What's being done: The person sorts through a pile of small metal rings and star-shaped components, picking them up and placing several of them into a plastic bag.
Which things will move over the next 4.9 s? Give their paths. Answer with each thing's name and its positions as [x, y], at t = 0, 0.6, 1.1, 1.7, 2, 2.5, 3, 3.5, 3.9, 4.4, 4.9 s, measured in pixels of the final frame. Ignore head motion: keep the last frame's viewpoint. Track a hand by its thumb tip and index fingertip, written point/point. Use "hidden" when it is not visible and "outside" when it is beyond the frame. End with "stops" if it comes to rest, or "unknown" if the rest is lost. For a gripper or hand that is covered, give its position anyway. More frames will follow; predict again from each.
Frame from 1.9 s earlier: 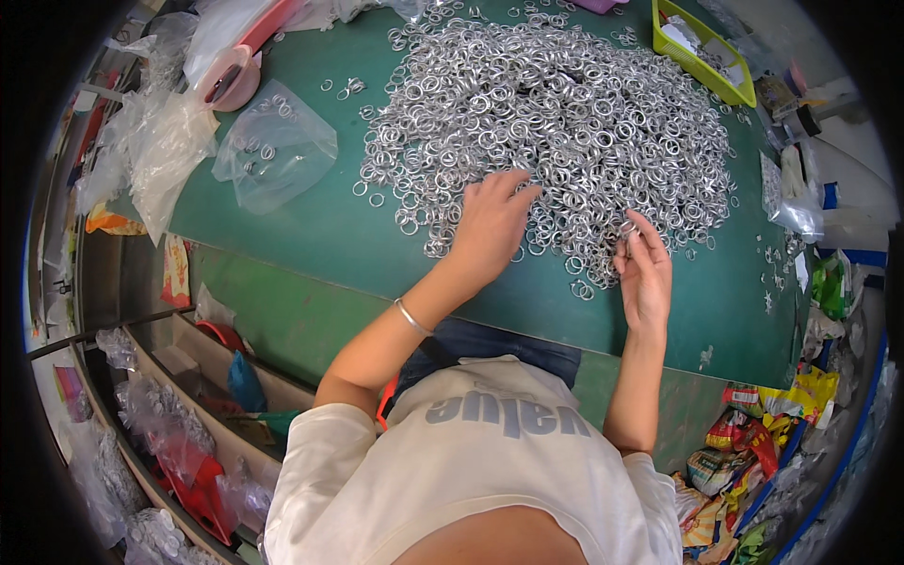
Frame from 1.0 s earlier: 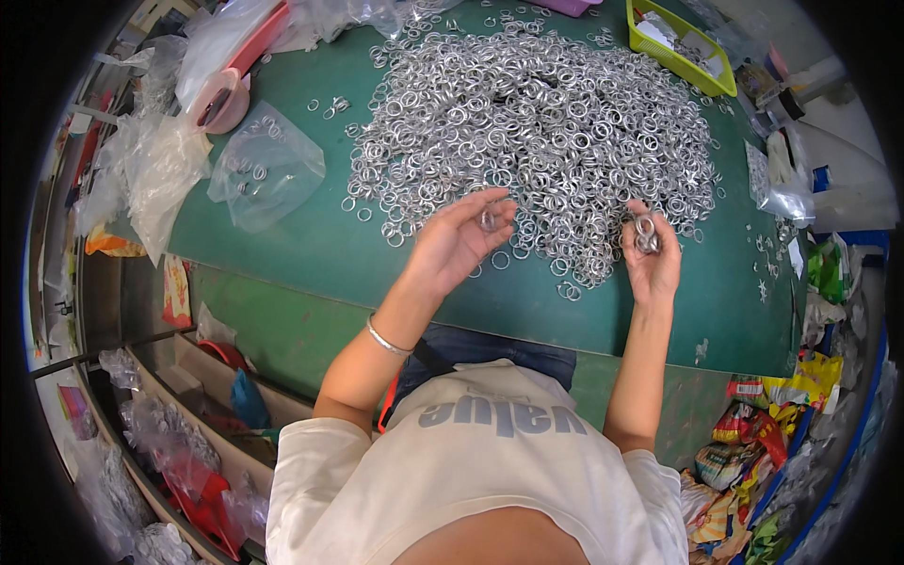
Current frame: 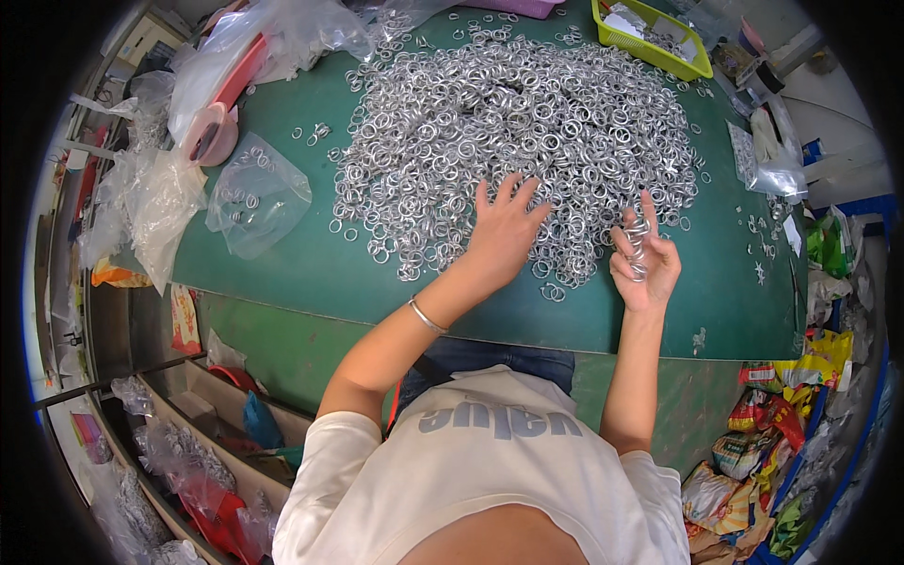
bunch of silver rings: [636, 247] [627, 244] [608, 243] [620, 239] [596, 225] [597, 230] [611, 227] [623, 224] [634, 222] [647, 247] [659, 274]
few silver rings: [480, 229] [457, 218] [465, 222] [470, 223] [476, 226] [479, 227] [481, 228] [479, 234] [479, 222] [479, 207] [479, 192]
left hand: [520, 226]/[546, 205] [470, 203]/[473, 192] [488, 229]/[488, 203] [491, 227]/[489, 220] [473, 207]/[480, 215] [496, 212]/[506, 219] [496, 230]/[496, 199] [505, 233]/[504, 205] [486, 217]/[492, 191] [517, 198]/[520, 162] [492, 197]/[500, 172]
right hand: [655, 233]/[647, 208] [609, 233]/[614, 236] [592, 229]/[596, 218] [604, 225]/[605, 224] [587, 215]/[597, 207] [589, 223]/[594, 211] [593, 220]/[601, 201] [594, 267]/[598, 243] [623, 210]/[634, 207] [618, 213]/[634, 205] [679, 253]/[664, 243]

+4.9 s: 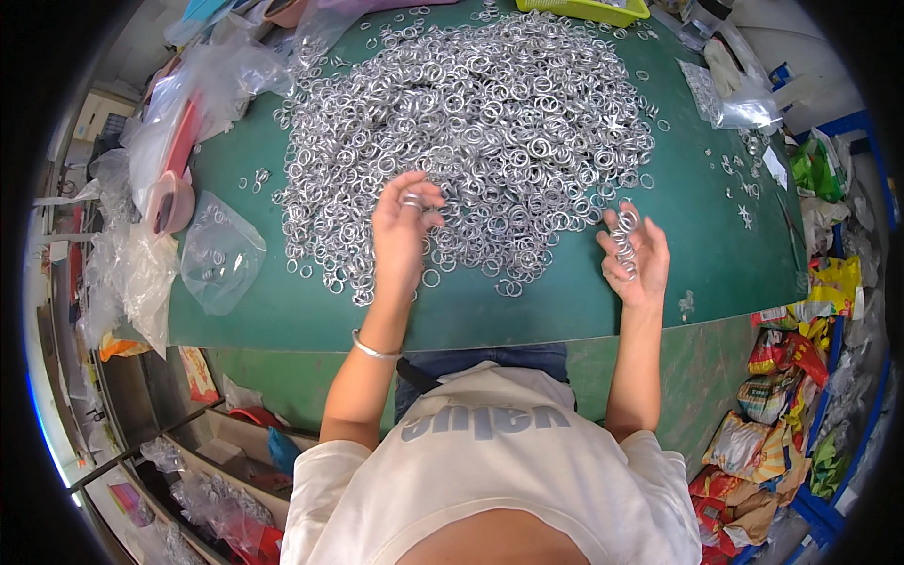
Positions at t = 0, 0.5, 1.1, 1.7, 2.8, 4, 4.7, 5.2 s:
bunch of silver rings: [624, 242] [611, 173] [633, 236] [581, 252] [568, 273] [563, 288] [565, 281] [553, 285]
few silver rings: [411, 202] [477, 226] [555, 259] hidden hidden hidden hidden hidden
silver star piece: [616, 123] [616, 123] [616, 123] [624, 130] [745, 216] [739, 225] stops
small handful of silver rings: hidden hidden hidden hidden hidden [656, 210] [634, 248] [570, 268]
left hand: [425, 204]/[428, 175] [514, 190]/[526, 179] [562, 222]/[591, 227] [556, 210]/[588, 210] [563, 241]/[584, 241] [563, 261]/[577, 255] [549, 242]/[581, 243] [551, 241]/[568, 245]
right hand: [643, 214]/[624, 208] [604, 170]/[612, 152] [637, 211]/[630, 205] [614, 128]/[623, 129] [742, 230]/[746, 225] [633, 191]/[637, 200] [652, 221]/[635, 224] [563, 270]/[558, 248]

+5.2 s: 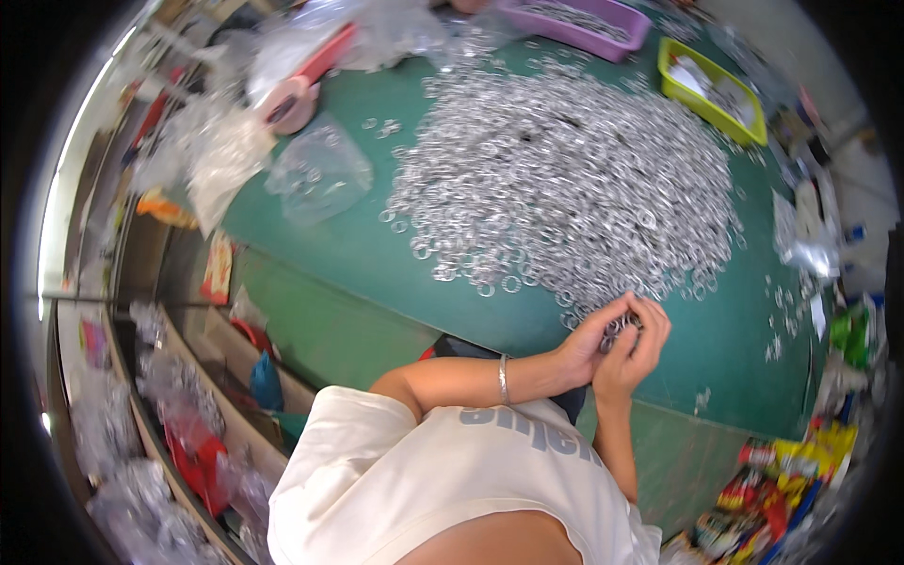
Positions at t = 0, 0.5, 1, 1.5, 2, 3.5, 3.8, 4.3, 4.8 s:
bunch of silver rings: [619, 329] [340, 200] [302, 161] stops
left hand: [623, 298]/[634, 307] [323, 193]/[330, 185] [439, 232]/[438, 203] [474, 272]/[478, 262] [481, 281]/[481, 259] [527, 269]/[539, 244] [513, 239]/[521, 216] [517, 254]/[530, 244] [541, 267]/[550, 247]
right hand: [628, 322]/[629, 304] [605, 309]/[596, 308] [571, 304]/[587, 280] [592, 303]/[598, 286] [662, 308]/[677, 304] [556, 284]/[569, 247] [563, 322]/[567, 298] [587, 278]/[591, 262] [588, 287]/[595, 273]

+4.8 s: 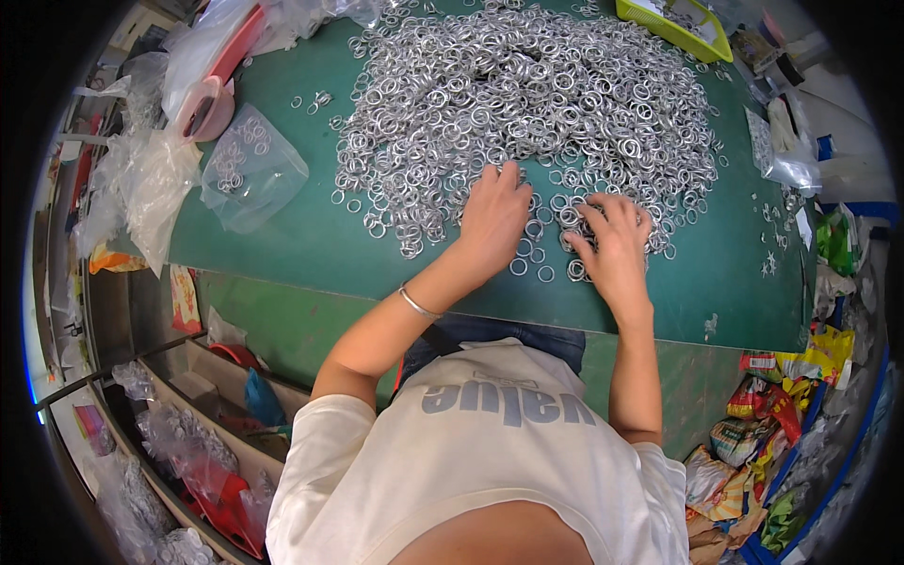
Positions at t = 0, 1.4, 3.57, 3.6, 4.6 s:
left hand: [521, 215]/[527, 191] [491, 220]/[506, 214] [510, 247]/[505, 198] [510, 246]/[505, 198] [500, 231]/[506, 208]
right hand: [578, 229]/[584, 212] [529, 196]/[536, 184] [519, 227]/[514, 223] [518, 226]/[514, 224] [549, 207]/[543, 221]

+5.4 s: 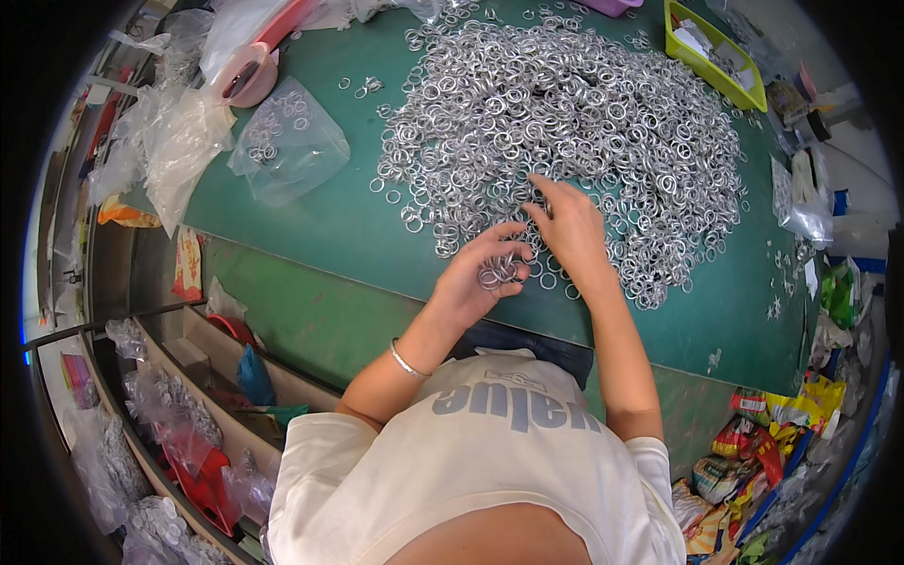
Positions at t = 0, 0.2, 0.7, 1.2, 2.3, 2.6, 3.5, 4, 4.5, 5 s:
bunch of silver rings: [497, 270] [486, 268] [531, 275] [371, 196] [275, 121] stops
tangled cluster of silver rings: hidden hidden hidden hidden hidden hidden hidden [503, 217] [523, 250] [526, 246]
left hand: [503, 236]/[518, 241] [489, 237]/[505, 243] [507, 235]/[541, 235] [327, 182]/[341, 175] [502, 255]/[519, 241] [538, 263]/[563, 253] [502, 238]/[509, 205] [494, 223]/[497, 196] [507, 247]/[518, 221] [517, 258]/[519, 226]
right hand: [533, 206]/[537, 187] [535, 189]/[539, 182] [510, 268]/[524, 265] [530, 258]/[531, 245] [591, 220]/[601, 198] [600, 218]/[604, 200] [555, 231]/[558, 213] [564, 209]/[554, 201] [533, 236]/[524, 232] [541, 240]/[542, 246]

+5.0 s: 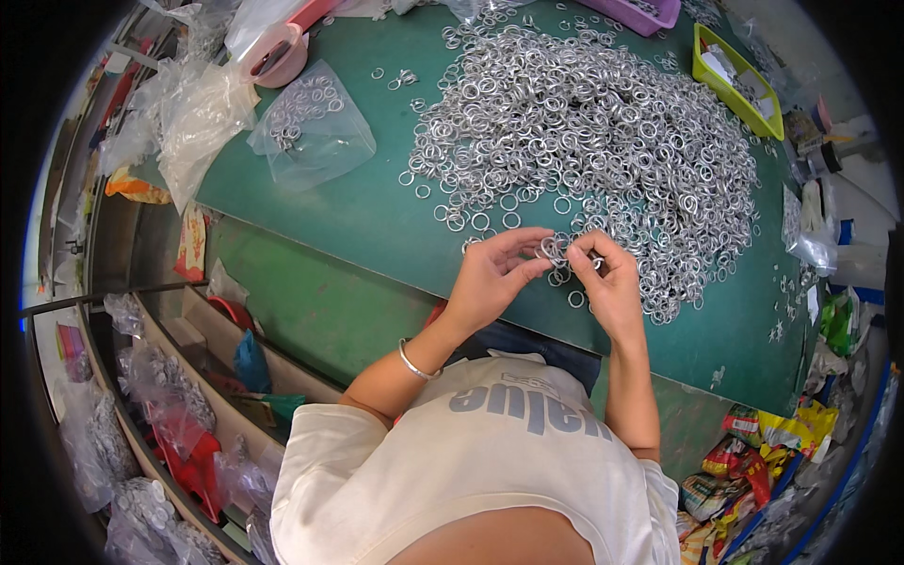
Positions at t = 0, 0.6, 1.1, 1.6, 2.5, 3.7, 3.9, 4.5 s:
tangled cluster of silver rings: [554, 251] [549, 255] [552, 257] [551, 279] [553, 276] [763, 321] [779, 336] [788, 354]
left hand: [545, 262]/[548, 231] [543, 250]/[552, 242] [543, 248]/[553, 243] [540, 258]/[554, 265] [540, 259]/[553, 260] [562, 268]/[573, 260] [560, 267]/[570, 259] [607, 273]/[631, 237]
right hand: [569, 246]/[569, 252] [575, 251]/[573, 259] [569, 264]/[569, 266] [566, 276]/[568, 281] [576, 275]/[582, 281] [765, 319]/[757, 321] [781, 342]/[776, 342] [761, 315]/[760, 315]

